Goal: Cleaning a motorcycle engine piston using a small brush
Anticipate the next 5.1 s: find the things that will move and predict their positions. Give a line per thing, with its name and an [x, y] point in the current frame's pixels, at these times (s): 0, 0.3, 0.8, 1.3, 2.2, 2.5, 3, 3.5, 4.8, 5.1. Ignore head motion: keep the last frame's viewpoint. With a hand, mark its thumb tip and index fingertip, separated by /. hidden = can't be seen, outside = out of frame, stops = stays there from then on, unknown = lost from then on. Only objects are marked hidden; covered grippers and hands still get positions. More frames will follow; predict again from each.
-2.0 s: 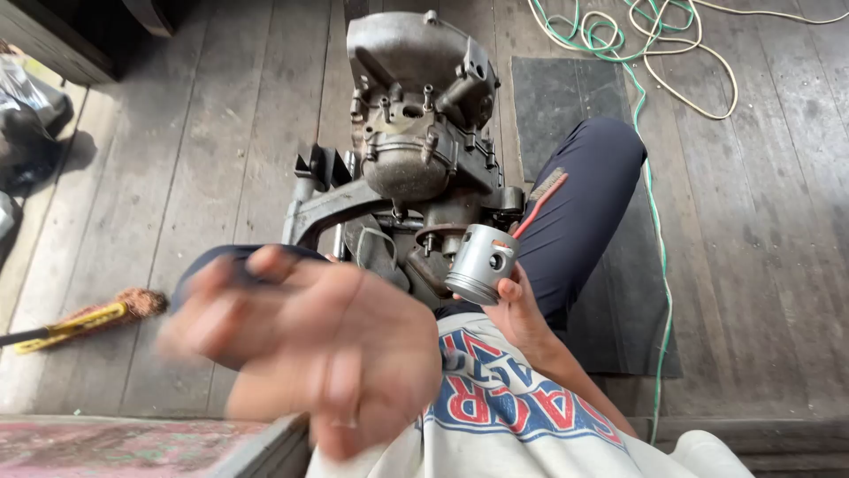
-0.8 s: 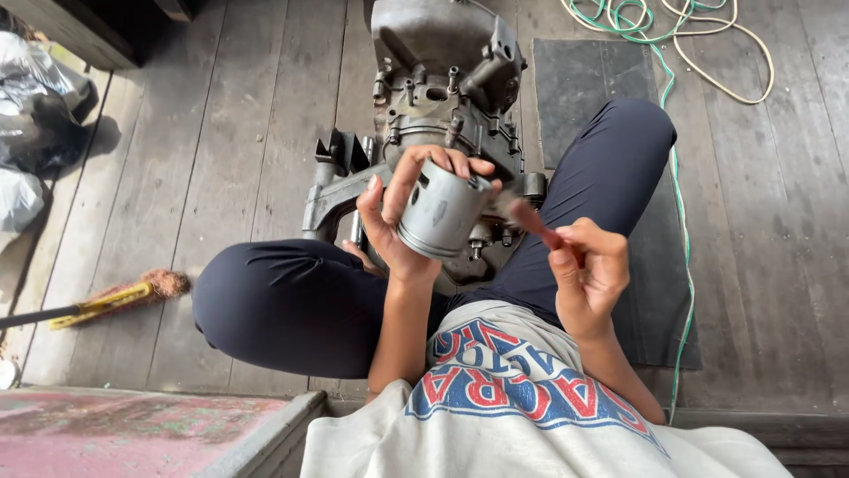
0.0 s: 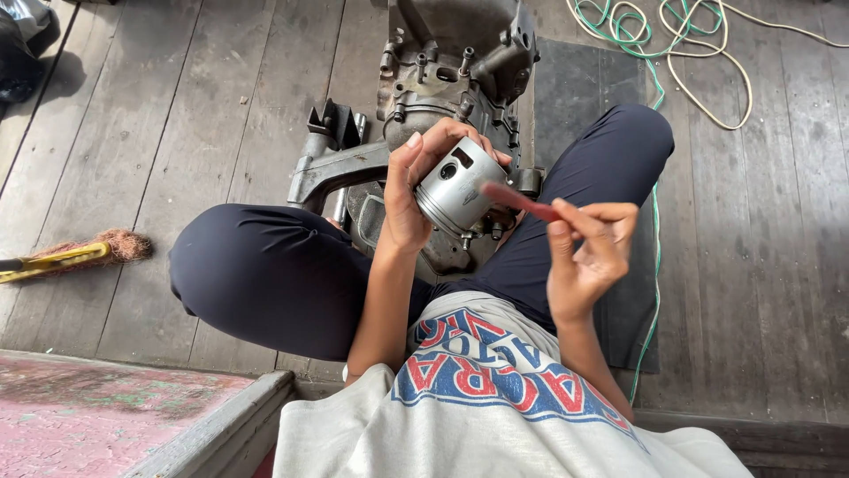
small red-handled brush: [536, 208] [540, 204] [525, 215] [488, 243] [499, 233] [497, 237] [487, 239] [497, 233] stops
right hand: [550, 218]/[557, 197] [553, 214]/[562, 194] [537, 226]/[544, 207] [508, 247]/[508, 236] [518, 237]/[509, 231] [513, 239]/[503, 234] [503, 240]/[494, 235] [527, 224]/[516, 226] [534, 216]/[522, 217] [534, 216]/[520, 221]

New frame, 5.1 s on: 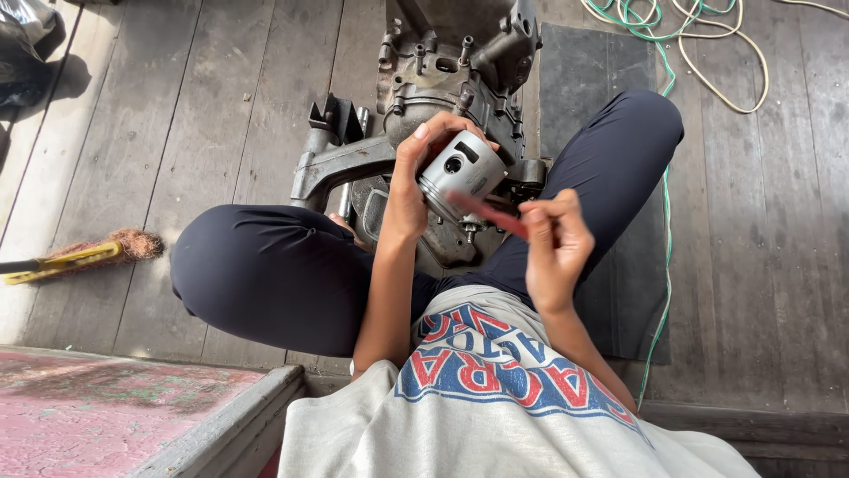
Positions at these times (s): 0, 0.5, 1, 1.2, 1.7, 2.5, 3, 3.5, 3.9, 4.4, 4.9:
silver metal piston: [462, 174] [461, 175] [460, 163] [430, 135] outside [433, 76] [482, 111] [525, 141] [474, 43] outside outside
small red-handled brush: [501, 219] [497, 225] [486, 197] [420, 249] outside [507, 27] [555, 69] [598, 107] [523, 13] outside outside
left hand: [420, 128]/[479, 139] [415, 129]/[475, 138] [400, 127]/[469, 108] [378, 39]/[448, 56] outside outside outside outside outside outside outside
right hand: [534, 205]/[520, 210] [528, 211]/[515, 215] [535, 184]/[531, 163] [488, 176]/[480, 129] outside [463, 57]/[438, 68] unknown

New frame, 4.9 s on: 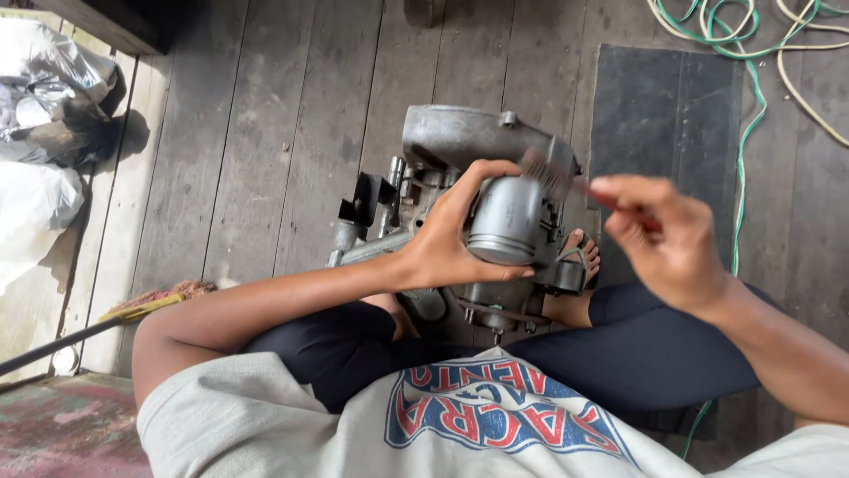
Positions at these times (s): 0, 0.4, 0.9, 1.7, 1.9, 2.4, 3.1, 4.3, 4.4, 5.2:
silver metal piston: [505, 219] [478, 215] [456, 221] [461, 210] [458, 215] [459, 211] stops
small red-handled brush: [580, 183] [531, 218] [523, 180] [534, 148] [507, 221] [523, 183] [518, 202] [519, 191] [532, 150] [533, 162]
left hand: [522, 268]/[519, 174] [493, 255]/[490, 169] [476, 248]/[461, 180] [476, 240]/[457, 166] [474, 237]/[459, 174] stops
right hand: [605, 220]/[600, 192] [563, 208]/[543, 201] [566, 180]/[532, 175] [558, 162]/[537, 155] [548, 210]/[514, 206] [557, 187]/[532, 178] [552, 196]/[526, 188] [551, 190]/[536, 172] [560, 167]/[552, 146] [559, 175]/[548, 160]

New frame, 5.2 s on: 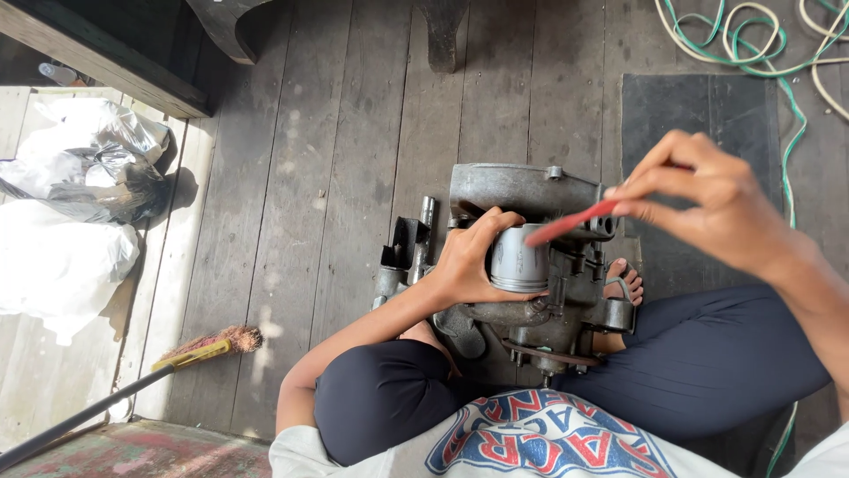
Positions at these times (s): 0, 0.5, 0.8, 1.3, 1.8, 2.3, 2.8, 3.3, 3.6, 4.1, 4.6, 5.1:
small red-handled brush: [593, 212] [569, 253] [575, 244] [610, 244] [571, 218] [617, 247] [579, 236] [615, 260] [613, 249] [585, 234] [700, 252] [597, 239]
right hand: [621, 225]/[610, 211] [599, 248]/[584, 234] [606, 242]/[591, 230] [633, 233]/[614, 202] [612, 210]/[602, 206] [665, 208]/[638, 175] [627, 212]/[608, 183] [671, 210]/[642, 184] [676, 210]/[655, 184] [658, 213]/[634, 182] [678, 204]/[652, 172] [677, 208]/[664, 185]

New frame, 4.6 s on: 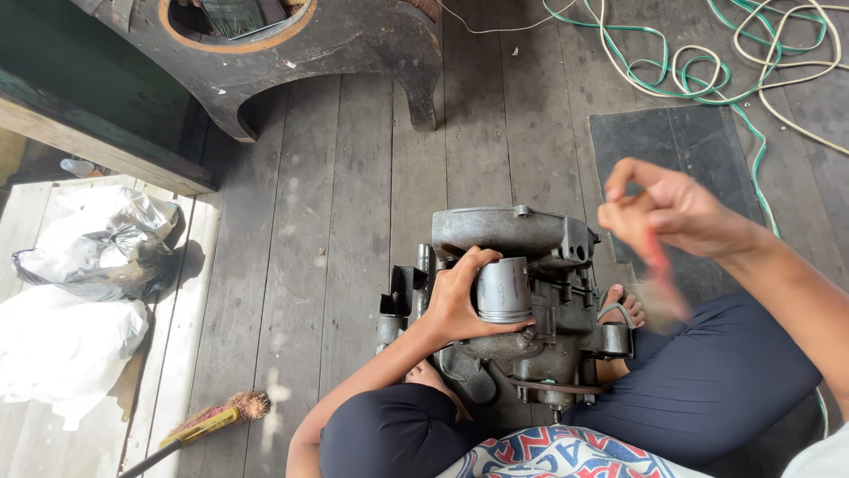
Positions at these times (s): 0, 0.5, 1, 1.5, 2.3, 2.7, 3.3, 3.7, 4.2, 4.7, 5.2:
small red-handled brush: [659, 270] [568, 265] [624, 273] [540, 263] [606, 313] [566, 260] [571, 286] [549, 242] [614, 236] [552, 246] [654, 184]
right hand: [632, 228]/[607, 202] [632, 231]/[618, 212] [636, 243]/[607, 212] [612, 261]/[590, 236] [613, 238]/[608, 242] [603, 215]/[580, 200] [615, 226]/[593, 210] [604, 216]/[591, 203] [626, 201]/[602, 190] [615, 211]/[603, 197] [623, 208]/[593, 192]

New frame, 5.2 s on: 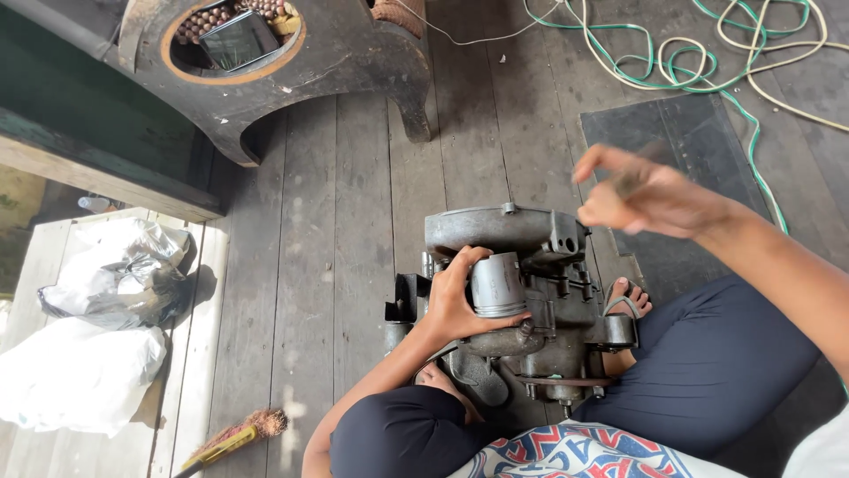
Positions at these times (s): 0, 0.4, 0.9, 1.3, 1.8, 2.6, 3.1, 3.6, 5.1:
silver metal piston: [497, 285] [496, 283] [496, 283] [497, 283] [494, 286] [495, 287] [496, 287] [496, 285] [550, 406]
small red-handled brush: [633, 173] [544, 264] [546, 250] [595, 290] [536, 251] [646, 291] [547, 271] [578, 260] hidden
left hand: [521, 309]/[488, 252] [519, 308]/[486, 250] [518, 307]/[487, 248] [517, 306]/[487, 250] [515, 309]/[484, 250] [518, 311]/[487, 254] [519, 310]/[487, 254] [517, 311]/[486, 252] [545, 446]/[574, 373]
right hand: [605, 199]/[576, 186] [585, 238]/[591, 254] [605, 228]/[618, 251] [601, 247]/[617, 267] [591, 224]/[607, 250] [633, 217]/[651, 249] [582, 223]/[592, 239] [605, 197]/[608, 224] unknown

